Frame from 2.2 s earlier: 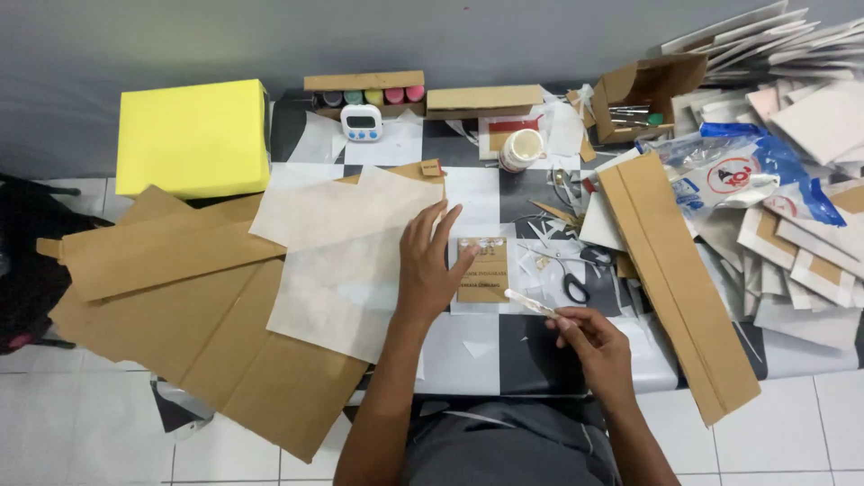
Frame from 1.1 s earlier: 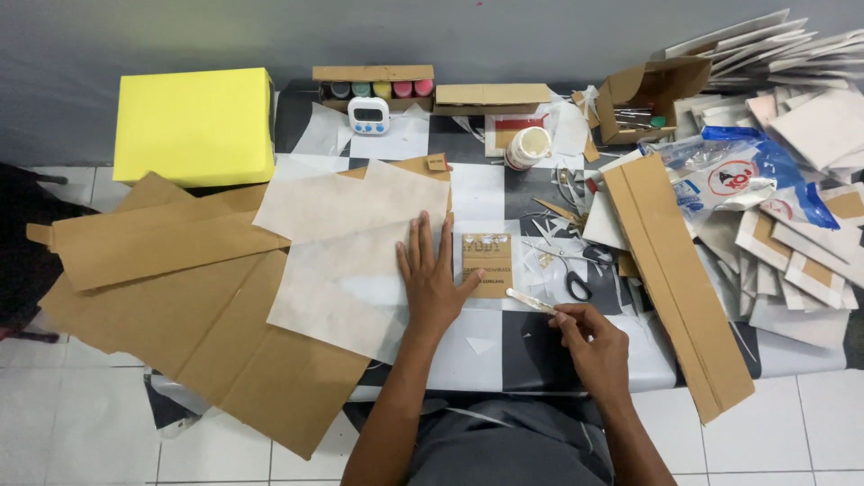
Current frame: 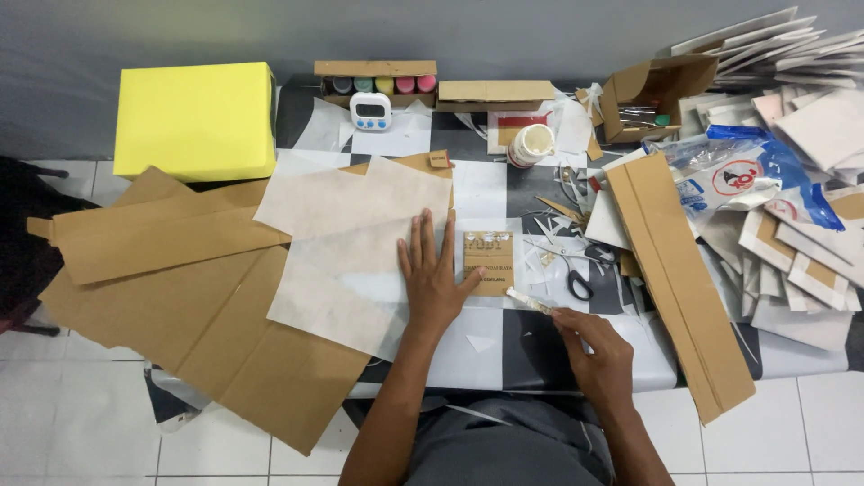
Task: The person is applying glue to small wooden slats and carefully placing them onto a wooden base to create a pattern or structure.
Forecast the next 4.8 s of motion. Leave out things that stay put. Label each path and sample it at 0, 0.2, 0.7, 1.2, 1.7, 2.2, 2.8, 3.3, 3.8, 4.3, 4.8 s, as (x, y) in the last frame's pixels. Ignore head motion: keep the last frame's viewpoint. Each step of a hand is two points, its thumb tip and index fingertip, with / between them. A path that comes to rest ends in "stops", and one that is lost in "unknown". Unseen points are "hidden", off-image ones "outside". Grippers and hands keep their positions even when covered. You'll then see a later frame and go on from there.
thin glue applicator stick: (535, 304) (534, 304) (536, 305) (533, 309) (539, 303) (537, 306) (538, 307) (521, 300) stops
right hand: (558, 326)/(555, 316) (557, 328)/(555, 317) (558, 328)/(555, 318) (556, 332)/(554, 319) (565, 325)/(562, 314) (557, 328)/(556, 313) (560, 322)/(556, 314) (543, 321)/(541, 308) (540, 326)/(539, 308) (546, 318)/(546, 304) (546, 321)/(544, 305)

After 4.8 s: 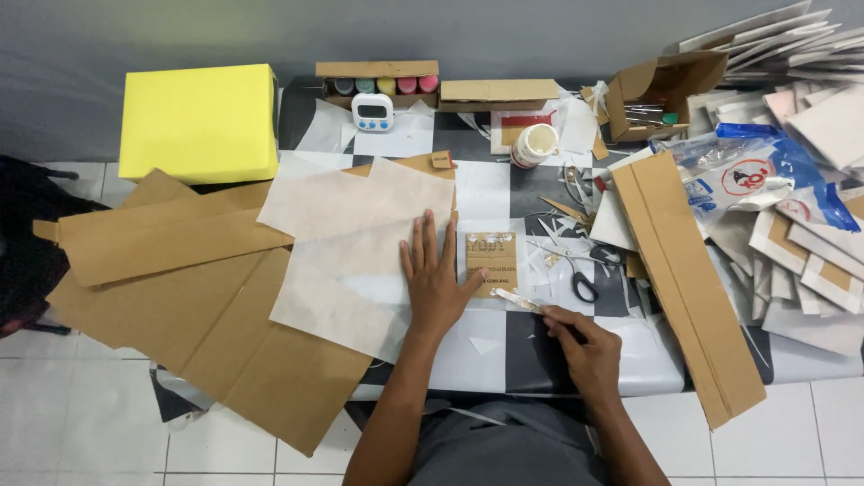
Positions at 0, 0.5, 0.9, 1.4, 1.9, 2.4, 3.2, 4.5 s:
thin glue applicator stick: (522, 302) (522, 302) (522, 300) (498, 306) (498, 306) (503, 304) (500, 307) (537, 265)
right hand: (549, 324)/(547, 308) (547, 323)/(545, 309) (548, 322)/(548, 306) (523, 326)/(518, 310) (522, 325)/(518, 311) (526, 324)/(524, 310) (527, 314)/(518, 308) (554, 282)/(557, 274)

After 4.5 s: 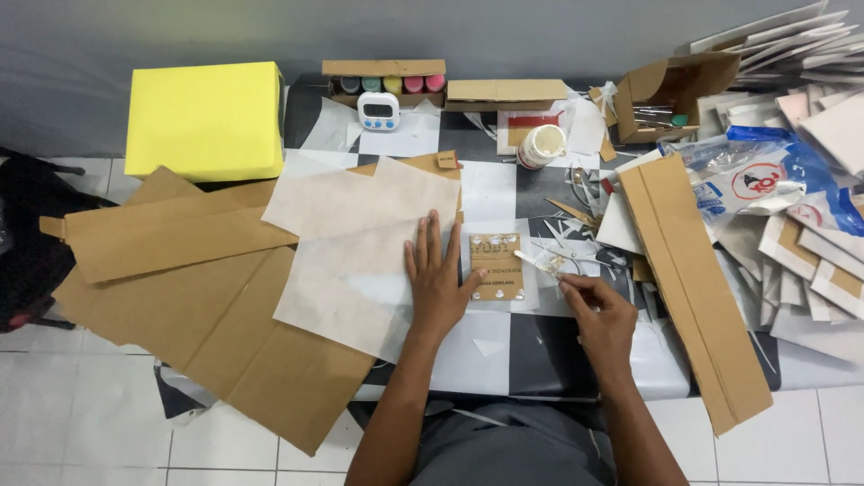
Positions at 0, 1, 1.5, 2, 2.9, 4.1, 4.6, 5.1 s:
thin glue applicator stick: (543, 267) (537, 282) (537, 288) (539, 284) (589, 157) (555, 134) (555, 135) (572, 129)
left hand: (484, 270)/(457, 221) (485, 269)/(455, 218) (484, 266)/(456, 219) (485, 268)/(457, 218) (509, 210)/(481, 164) (535, 170)/(534, 123) stops
right hand: (560, 285)/(563, 276) (552, 304)/(554, 301) (556, 313)/(556, 306) (557, 310)/(559, 300) (623, 170)/(619, 169) (570, 126)/(563, 127) (568, 127)/(561, 128) (595, 119)/(591, 120)

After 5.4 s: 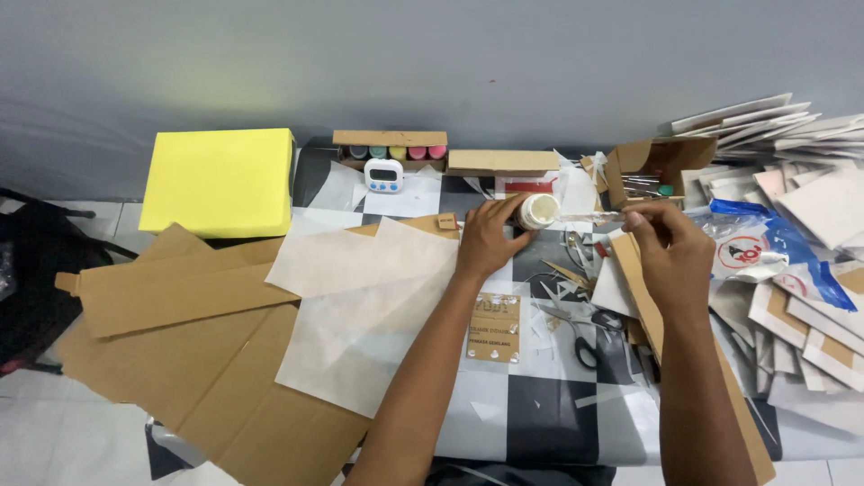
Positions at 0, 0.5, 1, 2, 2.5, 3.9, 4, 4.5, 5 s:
thin glue applicator stick: (597, 217) (536, 335) (506, 336) (500, 329) (580, 224) (538, 314) stops
left hand: (535, 233)/(526, 193) (497, 215)/(507, 175) (487, 310)/(466, 235) (480, 308)/(465, 238) (490, 303)/(464, 236) (485, 304)/(467, 238) stops
right hand: (632, 215)/(626, 214) (562, 351)/(561, 339) (531, 346)/(527, 337) (524, 334)/(523, 324) (608, 228)/(610, 224) (561, 321)/(556, 312) (558, 326)/(555, 318) (571, 333)/(567, 323) (569, 333)/(568, 323)

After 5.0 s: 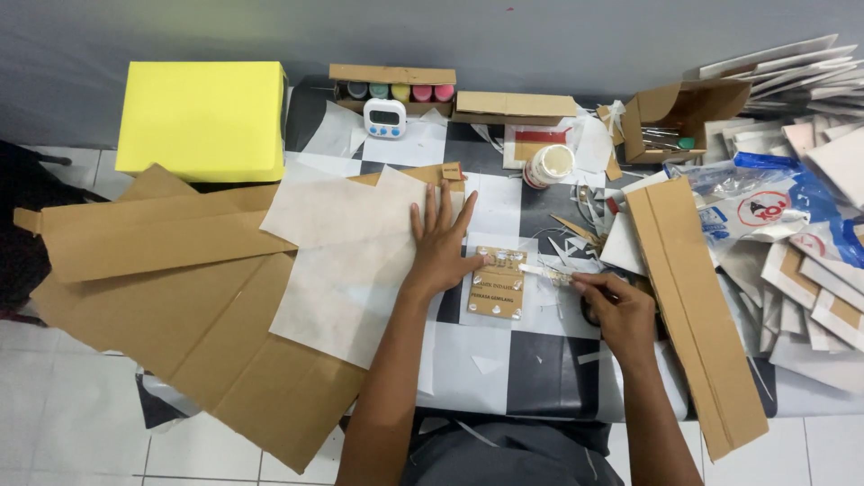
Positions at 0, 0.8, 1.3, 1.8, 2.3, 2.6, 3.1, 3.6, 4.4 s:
thin glue applicator stick: (548, 273) (526, 287) (529, 284) (573, 158) (562, 160) (588, 149) (545, 271) (533, 269) (529, 272)
left hand: (486, 259)/(475, 191) (486, 259)/(477, 192) (487, 258)/(477, 192) (522, 210)/(504, 162) (550, 195)/(548, 144) (549, 200)/(544, 129) (504, 253)/(489, 186) (491, 261)/(491, 190) (488, 263)/(492, 193)
right hand: (577, 290)/(577, 279) (559, 293)/(549, 281) (555, 294)/(552, 280) (592, 171)/(579, 163) (578, 159)/(565, 162) (621, 146)/(609, 143) (576, 270)/(575, 261) (560, 271)/(560, 267) (554, 274)/(554, 269)

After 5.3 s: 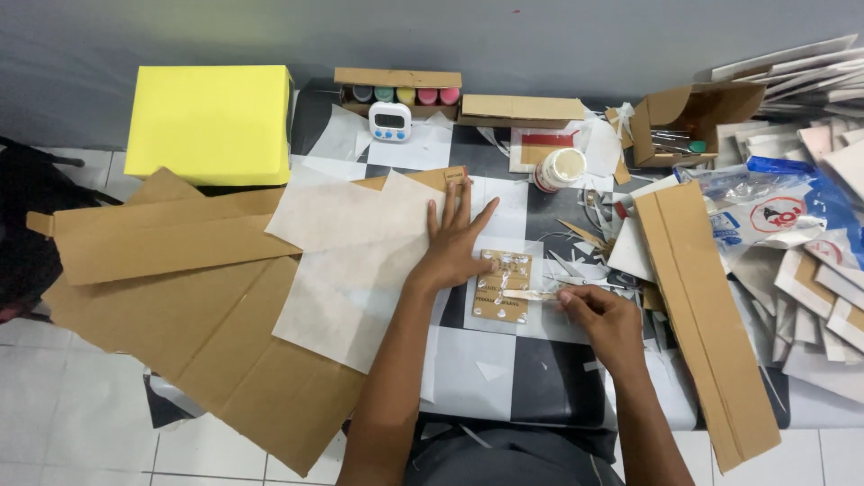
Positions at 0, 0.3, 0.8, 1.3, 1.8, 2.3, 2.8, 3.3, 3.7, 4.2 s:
thin glue applicator stick: (532, 296) (532, 294) (512, 298) (508, 304) (509, 302) (512, 302) (512, 278) (516, 281) (564, 244) (576, 162)
left hand: (491, 267)/(498, 199) (490, 267)/(499, 199) (493, 267)/(499, 201) (493, 267)/(500, 202) (494, 267)/(500, 203) (494, 267)/(501, 204) (484, 258)/(500, 199) (482, 258)/(499, 200) (492, 254)/(496, 193) (554, 204)/(549, 150)
right hand: (561, 297)/(559, 294) (562, 297)/(560, 294) (538, 309)/(535, 296) (533, 311)/(530, 301) (537, 306)/(532, 304) (538, 302)/(534, 300) (541, 283)/(536, 281) (542, 285)/(540, 284) (597, 259)/(593, 253) (593, 166)/(583, 160)

